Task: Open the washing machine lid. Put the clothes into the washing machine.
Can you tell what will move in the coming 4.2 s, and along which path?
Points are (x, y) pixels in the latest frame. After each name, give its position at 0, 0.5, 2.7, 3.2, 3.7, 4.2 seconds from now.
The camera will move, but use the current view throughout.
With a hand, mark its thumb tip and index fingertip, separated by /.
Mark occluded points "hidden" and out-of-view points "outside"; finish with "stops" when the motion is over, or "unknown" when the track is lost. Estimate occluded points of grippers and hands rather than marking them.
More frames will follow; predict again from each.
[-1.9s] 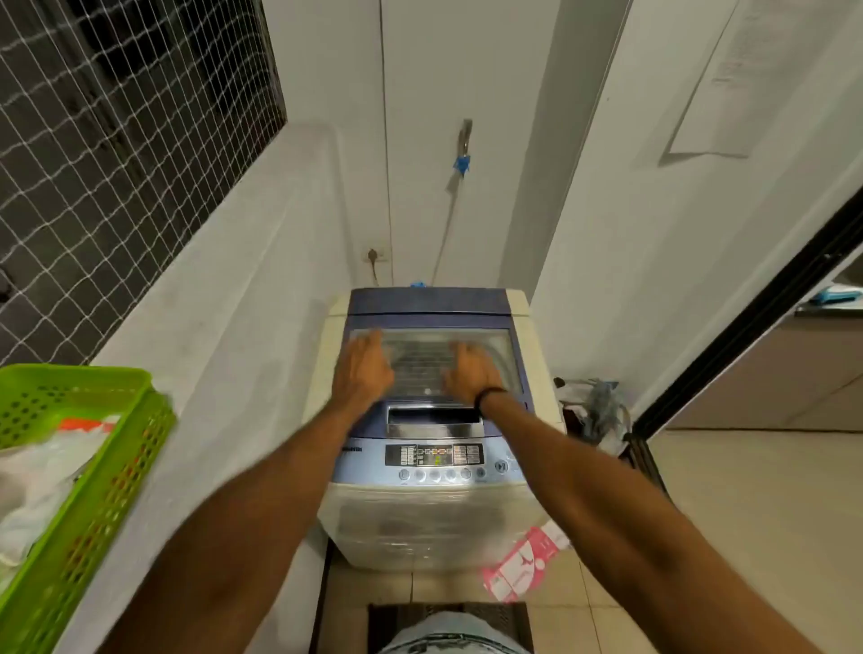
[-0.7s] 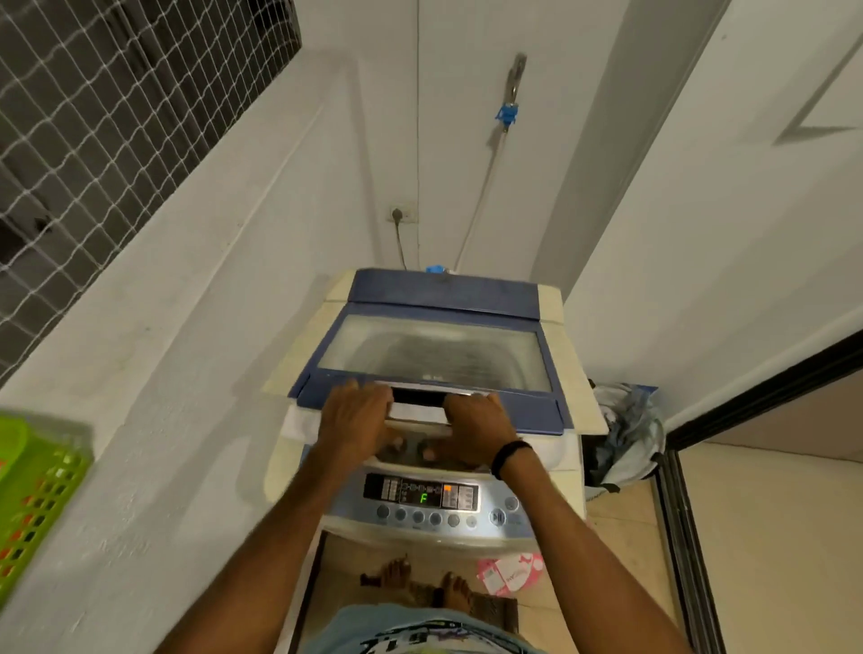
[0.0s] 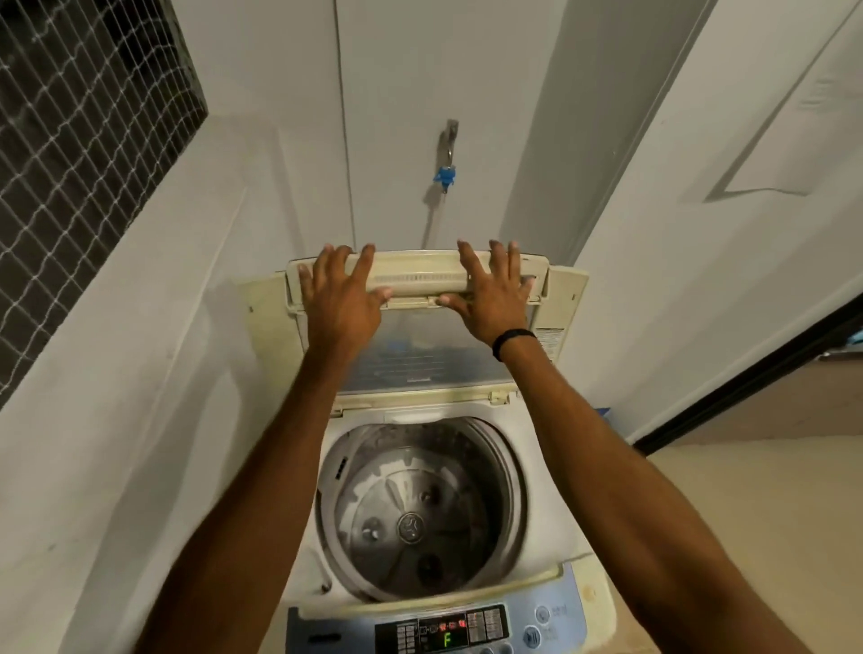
washing machine lid: (415, 324) (416, 340) (454, 338) stops
grey-blue garment: (606, 455) (606, 455) (693, 416) (585, 396) (429, 366) (390, 439)
left hand: (388, 291)/(367, 250) (391, 309)/(362, 259) (713, 369)/(720, 362) unknown
right hand: (438, 298)/(464, 248) (461, 318)/(483, 271) (723, 406)/(712, 411) unknown

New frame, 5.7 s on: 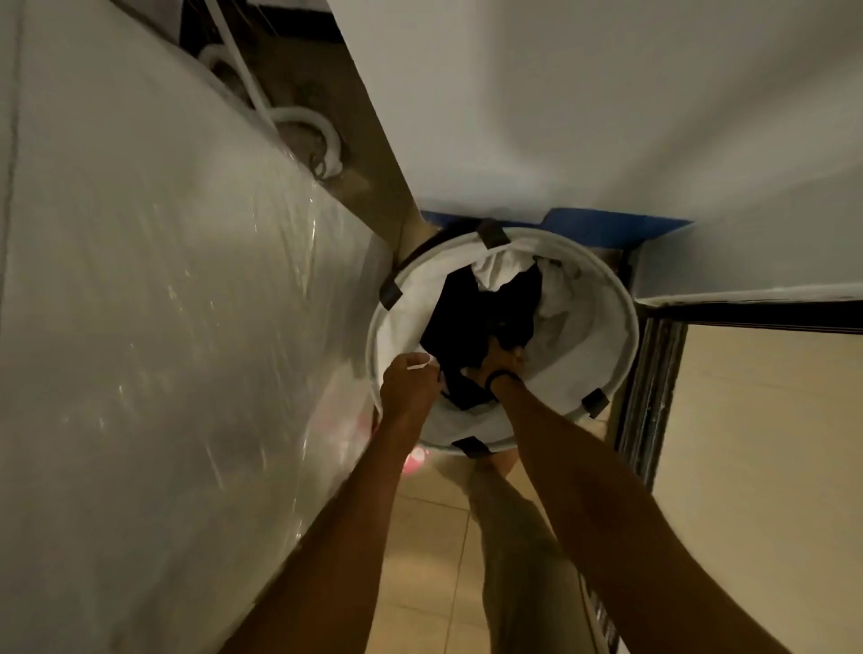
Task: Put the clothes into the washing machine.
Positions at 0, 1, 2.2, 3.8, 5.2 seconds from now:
black garment: (479, 324) hidden hidden hidden outside
white cloth: hidden hidden hidden (495, 340) outside

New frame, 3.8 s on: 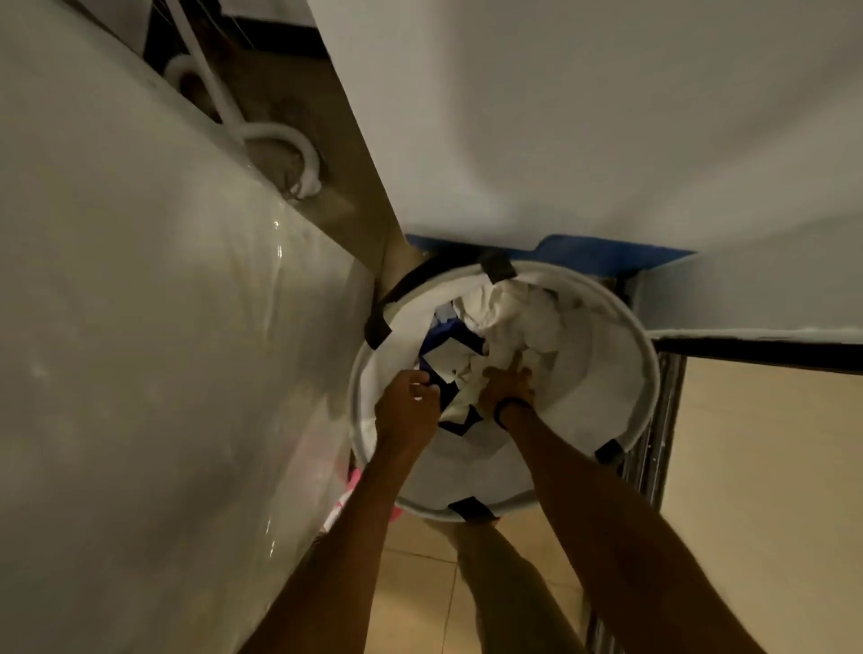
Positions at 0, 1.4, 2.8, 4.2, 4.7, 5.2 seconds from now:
white cloth: (483, 371) outside hidden (2, 466) stops
white cloth: (537, 324) hidden (530, 343) hidden hidden outside

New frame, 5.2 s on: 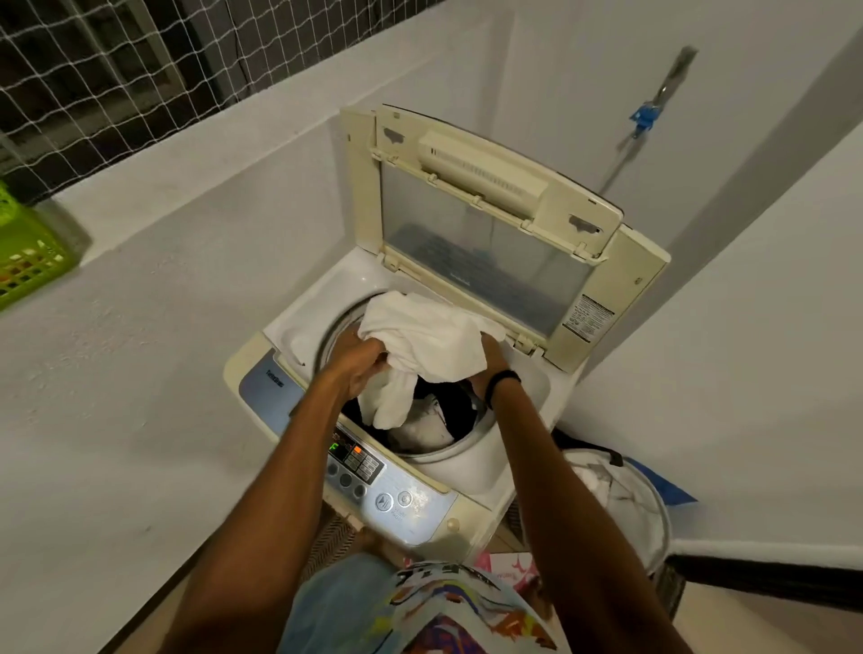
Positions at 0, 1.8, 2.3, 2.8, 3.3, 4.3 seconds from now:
white cloth: (418, 344) hidden (431, 412) (431, 412) (431, 412) hidden
white cloth: hidden (569, 517) (601, 489) (670, 430) (509, 331) (421, 409)
left hand: (389, 351)/(395, 331) (560, 498)/(561, 496) unknown
right hand: (449, 361)/(463, 351) (573, 520)/(579, 525) unknown

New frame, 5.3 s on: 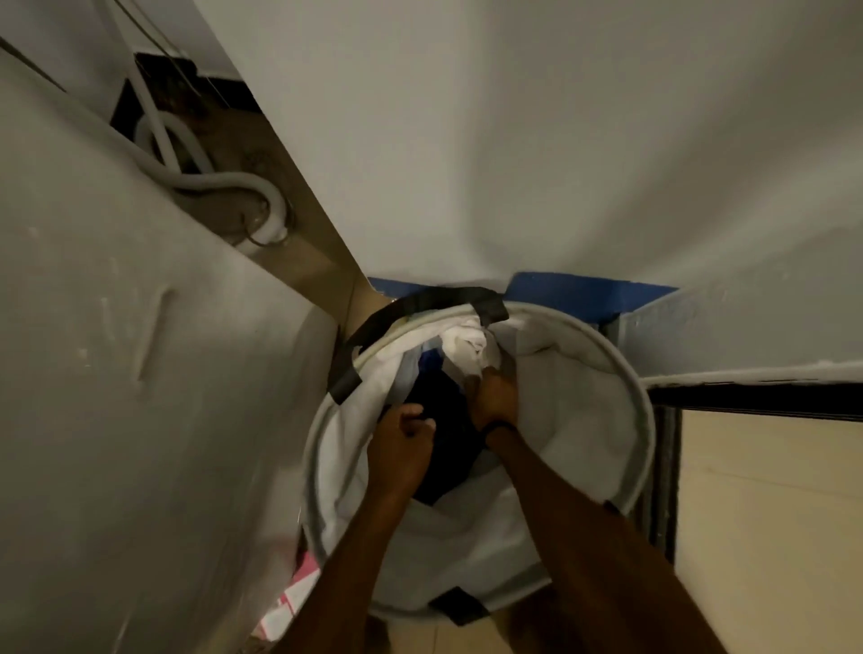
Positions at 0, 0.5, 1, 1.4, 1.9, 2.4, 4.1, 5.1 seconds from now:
white cloth: (469, 351) (581, 433) hidden hidden hidden outside stops
bundle of blue and grey clothes: (438, 425) (438, 425) (438, 425) (438, 425) (438, 425) (438, 425) (464, 501) (488, 540)

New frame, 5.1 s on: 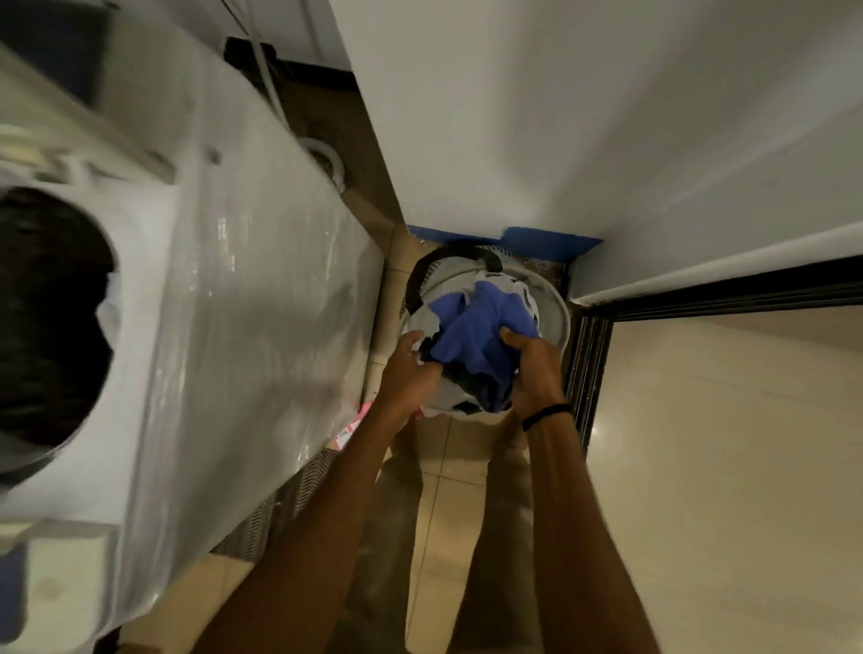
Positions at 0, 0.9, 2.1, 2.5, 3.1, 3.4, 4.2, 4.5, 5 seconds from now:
bundle of blue and grey clothes: (475, 340) hidden outside outside outside outside stops
detergent drawer: outside outside outside outside outside outside outside outside (2, 196)

